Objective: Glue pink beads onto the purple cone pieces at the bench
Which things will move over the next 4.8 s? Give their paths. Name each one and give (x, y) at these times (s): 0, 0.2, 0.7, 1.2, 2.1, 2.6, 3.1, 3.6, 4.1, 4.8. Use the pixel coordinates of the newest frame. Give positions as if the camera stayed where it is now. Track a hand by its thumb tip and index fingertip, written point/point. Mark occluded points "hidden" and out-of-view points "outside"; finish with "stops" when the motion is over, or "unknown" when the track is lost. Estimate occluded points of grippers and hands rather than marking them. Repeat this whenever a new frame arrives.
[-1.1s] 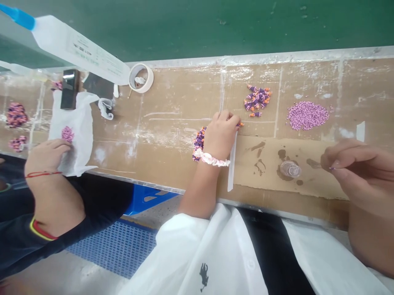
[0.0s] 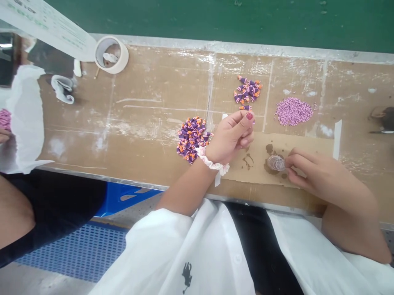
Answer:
purple cone piece with orange tip: (252, 120) (260, 126) (283, 154) (287, 160) (282, 160) (284, 158) (285, 156) (247, 100) (245, 106) (245, 106)
small pink bead: hidden hidden (298, 162) (292, 161) (289, 166) (290, 165) (289, 157) hidden hidden hidden
left hand: (258, 110)/(249, 127) (267, 117)/(256, 131) (290, 148)/(280, 155) (295, 155)/(286, 162) (298, 163)/(283, 164) (296, 165)/(286, 162) (291, 152)/(285, 155) (246, 103)/(249, 99) (207, 131)/(210, 131) (236, 122)/(236, 123)
right hand: (289, 168)/(292, 173) (287, 168)/(291, 173) (297, 164)/(303, 169) (293, 164)/(297, 169) (291, 165)/(294, 170) (292, 168)/(297, 167) (295, 162)/(298, 162) (296, 162)/(298, 162) (298, 159)/(304, 159) (306, 147)/(311, 146)

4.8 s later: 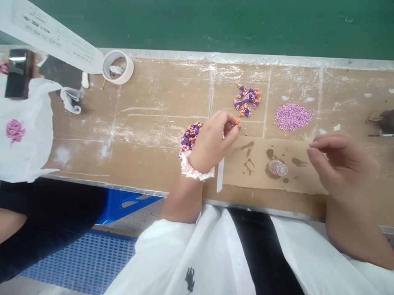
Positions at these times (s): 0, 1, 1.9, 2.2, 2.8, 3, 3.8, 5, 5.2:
purple cone piece with orange tip: (237, 124) (290, 168) (278, 138) (282, 152) (293, 168) (293, 170) (290, 171) (267, 140) (267, 139)
left hand: (237, 128)/(237, 130) (296, 175)/(290, 177) (278, 147)/(279, 155) (297, 163)/(283, 166) (304, 181)/(296, 180) (307, 188)/(295, 181) (307, 186)/(293, 183) (275, 143)/(281, 149) (276, 142)/(276, 147)
right hand: (306, 151)/(311, 151) (305, 148)/(302, 145) unknown

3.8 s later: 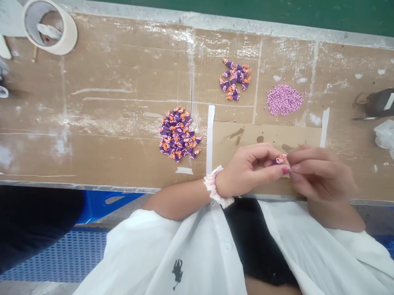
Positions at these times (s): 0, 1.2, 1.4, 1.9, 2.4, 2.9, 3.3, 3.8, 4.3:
purple cone piece with orange tip: (280, 160) (258, 127) (258, 126) (254, 132) (281, 160) (281, 160) (280, 162) (270, 137) (231, 97)
small pink bead: (291, 170) hidden hidden hidden (286, 160) (285, 162) (283, 164) (274, 139) hidden
left hand: (299, 176)/(284, 172) (267, 131)/(273, 137) (268, 129)/(267, 135) (273, 132)/(262, 136) (290, 154)/(279, 159) (293, 161)/(277, 160) (293, 165)/(277, 161) (273, 132)/(270, 135) (226, 101)/(229, 91)
right hand: (287, 172)/(292, 175) (287, 160)/(289, 167) (283, 158)/(286, 164) (284, 158)/(287, 165) (286, 165)/(293, 170) (284, 164)/(289, 171) (284, 165)/(287, 172) (295, 158)/(303, 155) (308, 153)/(311, 155)

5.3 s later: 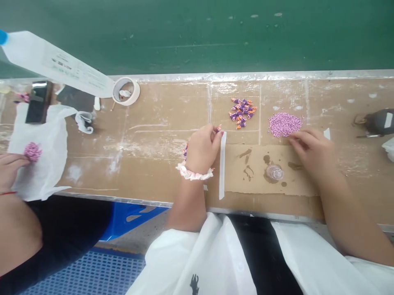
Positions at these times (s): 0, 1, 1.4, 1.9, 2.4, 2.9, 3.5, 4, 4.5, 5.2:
purple cone piece with orange tip: (219, 129) (243, 135) (252, 143) (264, 153) (277, 164) (277, 170) (274, 167) (276, 168) (279, 174) (276, 178)
small pink bead: hidden hidden hidden hidden hidden (285, 172) (285, 174) (288, 176) (292, 178) (288, 178)
left hand: (220, 134)/(220, 137) (251, 137)/(249, 144) unknown

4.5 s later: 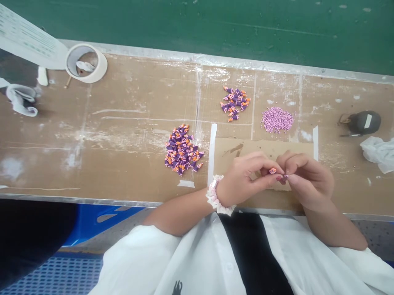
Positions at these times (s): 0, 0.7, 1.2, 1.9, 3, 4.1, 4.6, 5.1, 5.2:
purple cone piece with orange tip: (272, 171) (270, 175) (268, 174) (267, 173) hidden (259, 150) (258, 152) (275, 171) (276, 171)
left hand: (284, 180)/(282, 178) (278, 178)/(277, 179) (278, 178)/(275, 183) (276, 176)/(275, 182) (269, 175)/(271, 178) (267, 148)/(264, 149) (276, 155)/(263, 154) (283, 173)/(275, 171) (282, 173)/(275, 172)
right hand: (286, 176)/(287, 180) (280, 177)/(283, 180) (279, 178)/(283, 183) (279, 177)/(282, 182) (276, 177)/(276, 179) (277, 172)/(280, 177) (276, 173)/(277, 178) (283, 175)/(285, 180) (282, 175)/(286, 181)

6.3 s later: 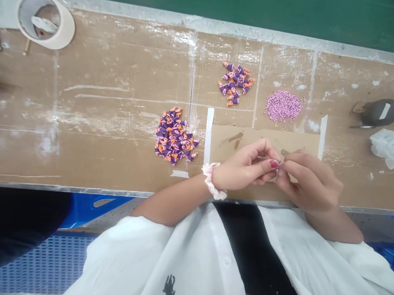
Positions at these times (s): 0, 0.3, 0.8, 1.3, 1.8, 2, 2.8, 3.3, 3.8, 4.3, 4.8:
purple cone piece with orange tip: (277, 168) (279, 162) (249, 106) (279, 140) (289, 156) (291, 159) (289, 166) (288, 166) (279, 149) (236, 93) (237, 92)
small pink bead: (279, 169) (282, 162) (251, 110) (281, 142) (291, 157) (292, 159) (290, 166) (288, 165) (280, 148) hidden hidden
left hand: (287, 167)/(274, 165) (279, 161)/(275, 160) (252, 108)/(248, 106) (263, 147)/(273, 150) (275, 161)/(284, 166) (282, 167)/(290, 166) (281, 170)/(290, 174) (278, 170)/(291, 174) (274, 153)/(278, 150) (241, 111)/(235, 87) (250, 127)/(251, 119)
right hand: (276, 169)/(275, 177) (286, 161)/(291, 161) (286, 159)/(295, 171) (287, 155)/(296, 152) (288, 158)/(294, 161) (287, 161)/(291, 165) (288, 165)/(290, 173) (290, 165)/(290, 172) (287, 159)/(292, 155) (302, 129)/(297, 128) (295, 126)/(290, 125)

